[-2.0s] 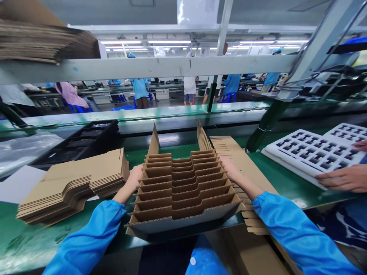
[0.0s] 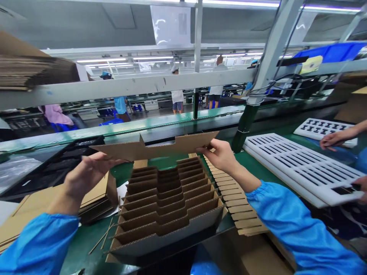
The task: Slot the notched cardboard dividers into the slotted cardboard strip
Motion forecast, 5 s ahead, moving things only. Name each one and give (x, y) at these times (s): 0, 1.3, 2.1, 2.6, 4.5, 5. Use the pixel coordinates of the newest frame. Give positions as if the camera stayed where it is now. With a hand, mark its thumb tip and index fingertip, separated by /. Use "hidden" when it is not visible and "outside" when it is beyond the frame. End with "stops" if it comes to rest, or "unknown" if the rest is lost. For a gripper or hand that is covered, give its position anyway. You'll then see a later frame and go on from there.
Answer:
notched cardboard divider: (158, 150) (165, 141) (164, 154) (168, 166) (164, 169) (164, 169)
notched cardboard divider: hidden (54, 196) (54, 196) (54, 196) (102, 177) (141, 164)
left hand: (102, 156)/(120, 155) (129, 157)/(129, 148) (134, 167)/(132, 165) (139, 178)/(138, 182) (105, 183)/(119, 155) (123, 171)/(126, 152)
right hand: (197, 149)/(197, 148) (191, 142)/(194, 140) (197, 152)/(197, 152) (197, 169)/(197, 168) (190, 160)/(181, 146) (195, 154)/(191, 155)

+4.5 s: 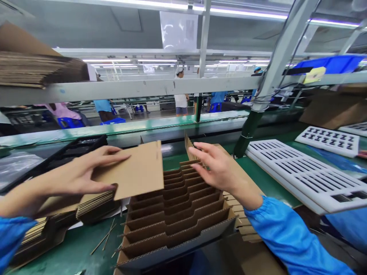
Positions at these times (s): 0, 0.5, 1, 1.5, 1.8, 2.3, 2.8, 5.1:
notched cardboard divider: (109, 177) (151, 166) (163, 150) (166, 150) (165, 150) (173, 149) (170, 152) (166, 169)
notched cardboard divider: hidden (58, 194) (58, 194) (58, 194) (58, 194) (58, 194) (58, 194) (68, 190)
left hand: (112, 184)/(125, 156) (131, 172)/(133, 153) (131, 162)/(131, 161) (133, 164)/(135, 160) (134, 162)/(135, 160) (134, 161)/(136, 157) (133, 163)/(135, 162) (61, 203)/(78, 176)
right hand: (197, 163)/(189, 149) (203, 158)/(199, 159) (200, 149)/(199, 148) (200, 149)/(198, 149) (200, 147)/(198, 147) (200, 151)/(202, 151) (199, 154)/(200, 154) unknown

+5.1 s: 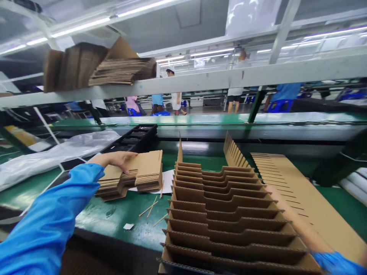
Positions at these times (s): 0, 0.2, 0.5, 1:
notched cardboard divider: (131, 164) (129, 158) (166, 164) (229, 146)
left hand: (126, 172)/(137, 156) (128, 165)/(135, 149) (160, 172)/(172, 149) (163, 137)/(177, 141)

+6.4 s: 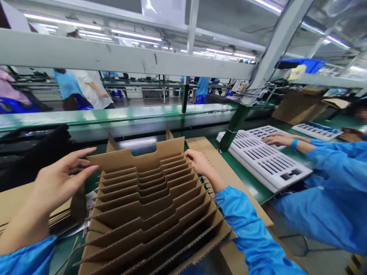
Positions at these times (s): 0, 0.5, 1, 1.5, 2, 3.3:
notched cardboard divider: (26, 200) (26, 200) (26, 200) (57, 191) (93, 180) (147, 138)
left hand: (96, 167)/(95, 150) (95, 172)/(112, 163) (6, 208)/(36, 165) unknown
right hand: (186, 160)/(186, 161) (188, 148)/(181, 144) (189, 148)/(185, 147) (201, 157)/(198, 159) (176, 154)/(166, 138) (179, 140)/(182, 143)

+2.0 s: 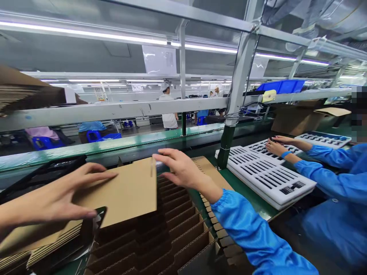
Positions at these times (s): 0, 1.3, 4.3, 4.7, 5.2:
notched cardboard divider: (97, 199) (144, 159) (146, 179) stops
notched cardboard divider: hidden (2, 235) (131, 160) (142, 156) (144, 155)
left hand: (93, 208)/(110, 176) (110, 181)/(106, 183) (67, 172)/(95, 171) (106, 168)/(103, 168) (110, 174)/(102, 158)
right hand: (163, 170)/(154, 158) (171, 159)/(174, 161) (170, 156)/(173, 152) (168, 155)/(169, 152) (168, 156)/(170, 152)

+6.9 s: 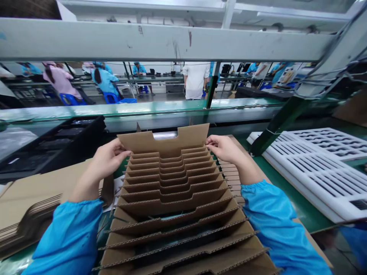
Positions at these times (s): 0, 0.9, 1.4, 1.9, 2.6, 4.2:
notched cardboard divider: (166, 145) (169, 152) stops
notched cardboard divider: (43, 191) (43, 191) (45, 185) (92, 157) (161, 117) (166, 138)
left hand: (135, 152)/(132, 143) (81, 162)/(89, 134) (48, 202)/(67, 159) (95, 171)/(119, 137) (122, 137)/(121, 135) (131, 145)/(119, 126)

